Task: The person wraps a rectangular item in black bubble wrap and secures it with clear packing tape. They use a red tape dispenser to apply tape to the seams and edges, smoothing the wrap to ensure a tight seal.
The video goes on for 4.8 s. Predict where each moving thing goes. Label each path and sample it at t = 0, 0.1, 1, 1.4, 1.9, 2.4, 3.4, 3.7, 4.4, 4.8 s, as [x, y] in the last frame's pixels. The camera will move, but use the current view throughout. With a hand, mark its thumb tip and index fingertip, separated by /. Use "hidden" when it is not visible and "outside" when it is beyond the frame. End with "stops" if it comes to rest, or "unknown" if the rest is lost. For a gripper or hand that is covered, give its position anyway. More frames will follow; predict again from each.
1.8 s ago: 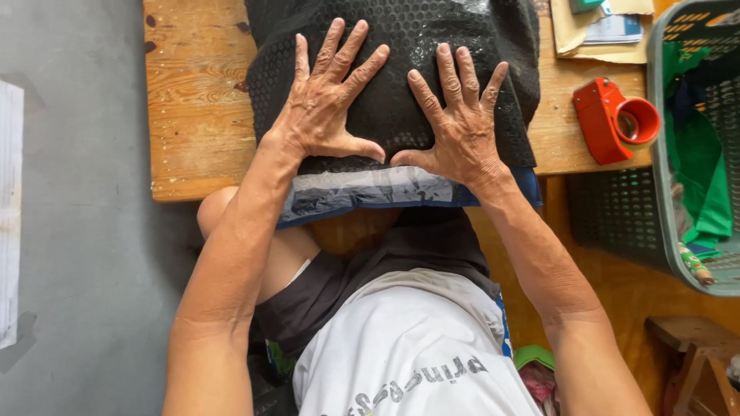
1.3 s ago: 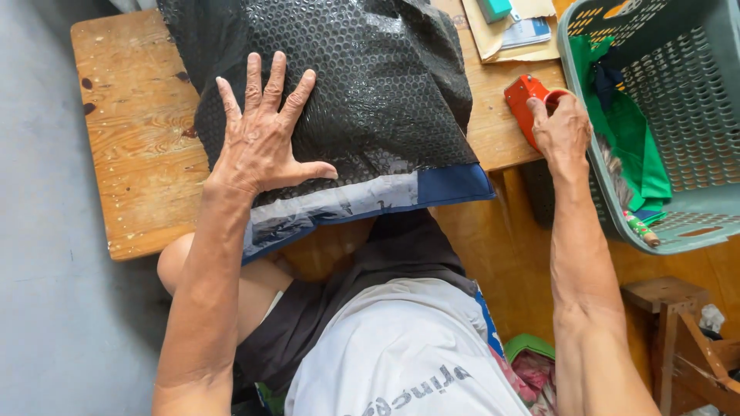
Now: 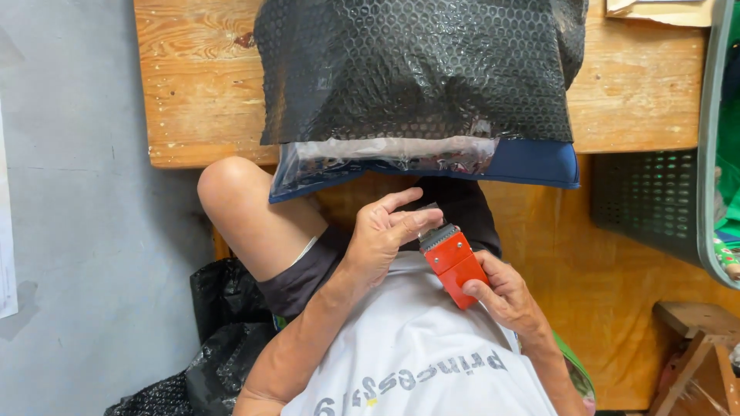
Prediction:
red tape dispenser: [456, 267] [453, 265] [449, 250] [448, 251] [447, 244] [505, 238] [680, 81] [685, 90] stops
piece of clear tape: hidden hidden hidden hidden hidden hidden [468, 213] [468, 202] [440, 208] [436, 224]
left hand: [429, 215]/[424, 192] [428, 212]/[424, 190] [402, 195]/[405, 175] [359, 191]/[409, 172] [444, 226]/[428, 172] [505, 252]/[517, 217] [465, 252]/[458, 184] [425, 226]/[444, 166] [402, 268]/[423, 169] [385, 270]/[383, 157]
right hand: [465, 284]/[457, 273] [458, 278]/[451, 268] [440, 285]/[450, 262] [442, 284]/[451, 258] [435, 274]/[445, 251] [479, 245]/[492, 244] [638, 83]/[683, 98] [703, 103]/outside [447, 213]/[449, 202] [445, 238]/[449, 219]

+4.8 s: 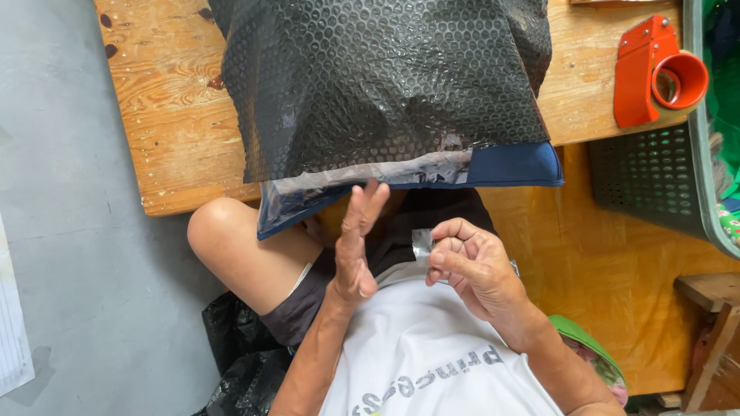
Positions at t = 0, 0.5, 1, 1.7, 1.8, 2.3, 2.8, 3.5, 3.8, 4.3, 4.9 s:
piece of clear tape: [422, 243] [415, 238] [409, 228] [406, 218] [409, 216] [417, 217] [412, 187] [402, 168] [404, 161] stops
left hand: [370, 303]/[356, 188] [407, 235]/[381, 197] [390, 232]/[369, 195] [382, 245]/[366, 194] [368, 245]/[363, 193] [358, 214]/[336, 174] [406, 135]/[413, 121] [387, 138]/[412, 140] [386, 139]/[411, 140] [384, 138]/[411, 138] [408, 135]/[404, 138]
right hand: [432, 256]/[435, 236] [422, 250]/[432, 228] [422, 230]/[435, 202] [411, 228]/[411, 208] [411, 231]/[404, 215] [422, 234]/[417, 234] [421, 218]/[409, 198] [406, 200]/[399, 178] [409, 195]/[401, 173] stops

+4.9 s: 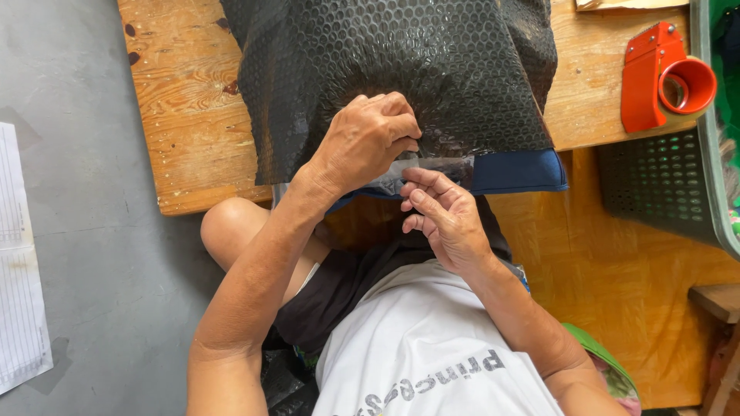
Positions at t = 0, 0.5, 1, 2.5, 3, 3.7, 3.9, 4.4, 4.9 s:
left hand: [415, 139]/[412, 142] [412, 145]/[410, 142] [410, 154]/[408, 141] [404, 189]/[416, 132] [401, 156]/[413, 131] [392, 155]/[414, 132] [391, 155]/[414, 133] [397, 152]/[415, 132] [395, 143]/[413, 132]
right hand: [412, 194]/[405, 174] [414, 192]/[403, 175] [432, 177]/[455, 146] [392, 164]/[443, 106] [412, 142]/[444, 107] [397, 157]/[444, 106] [391, 162]/[445, 106] [407, 150]/[446, 109] [414, 145]/[445, 112]

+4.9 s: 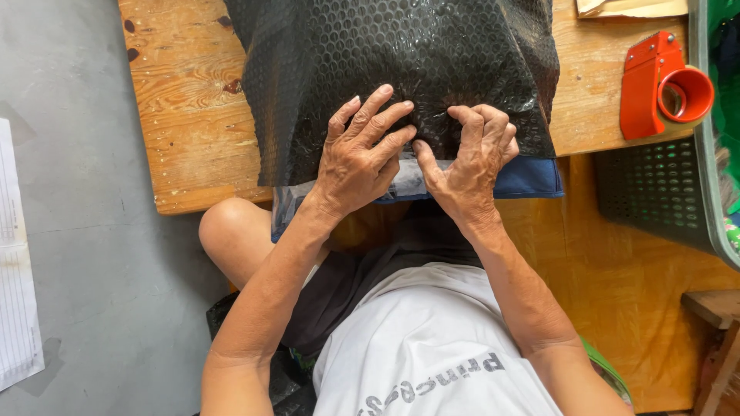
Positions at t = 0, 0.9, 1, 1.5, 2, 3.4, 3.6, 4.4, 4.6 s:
black bubble wrap sheet: [399, 75] [402, 75] [401, 75] [401, 68] [387, 9] hidden outside [427, 103] [432, 109]
blue and grey cushion in clear plastic: [409, 181] [409, 181] [409, 181] [409, 181] [400, 167] hidden hidden outside outside
left hand: [399, 143]/[417, 131] [407, 157]/[419, 131] [406, 161]/[419, 131] [396, 168]/[421, 133] outside unknown
right hand: [417, 145]/[450, 112] [414, 160]/[450, 111] [412, 164]/[450, 110] [429, 167]/[453, 113] [379, 42]/outside unknown

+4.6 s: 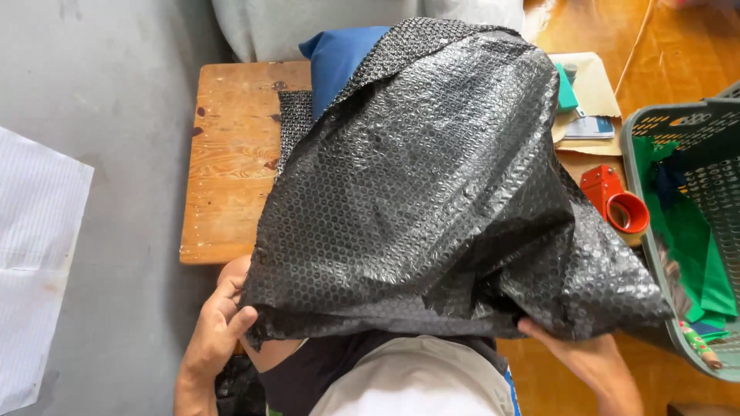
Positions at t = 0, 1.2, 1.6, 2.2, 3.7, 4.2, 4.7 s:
black bubble wrap sheet: [434, 196] [412, 185] [415, 159] [416, 168] [438, 80] [440, 186] [434, 203]
blue and grey cushion in clear plastic: [343, 61] hidden hidden hidden hidden [358, 204] [336, 170]
left hand: [254, 307]/[264, 284] [297, 67]/[300, 60] outside/[294, 3] [293, 22]/[287, 44] [144, 62]/[171, 97] [304, 330]/[264, 276] [257, 296]/[273, 261]
right hand: [523, 329]/[558, 285] [505, 13]/[500, 30] [510, 18]/[510, 12] [512, 9]/[517, 46] [694, 60]/[689, 56] [542, 285]/[548, 275] [583, 323]/[561, 299]

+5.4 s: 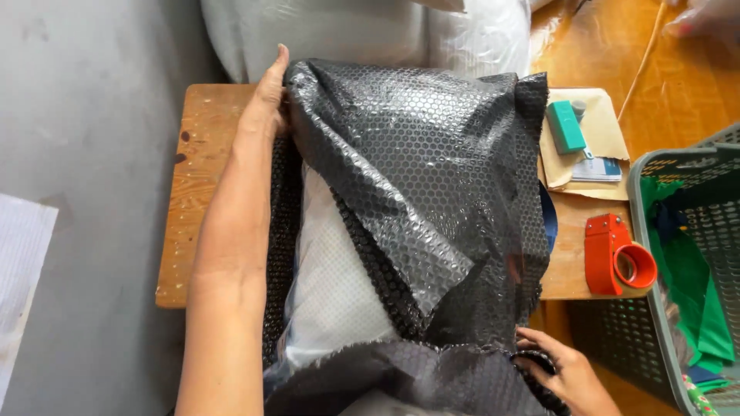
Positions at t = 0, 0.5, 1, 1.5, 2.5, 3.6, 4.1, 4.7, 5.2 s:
black bubble wrap sheet: [422, 214] [416, 210] [413, 204] [415, 211] [407, 238] [404, 316] [387, 270] [395, 238] [390, 225]
blue and grey cushion in clear plastic: [335, 283] [335, 295] [325, 294] [333, 317] [333, 317] [333, 317] hidden hidden hidden
left hand: [284, 40]/[304, 78] [273, 51]/[273, 58] [277, 47]/[261, 53] [294, 94]/[289, 96] [260, 263]/[254, 260] outside [254, 269]/[260, 262] [244, 251]/[245, 246] [255, 237]/[245, 245]
right hand: [520, 366]/[516, 330] [549, 64]/[552, 78] [564, 63]/[571, 77] [528, 141]/[531, 144] outside/[487, 375] outside [471, 206]/[470, 194] [489, 199]/[518, 185] [542, 255]/[542, 251]

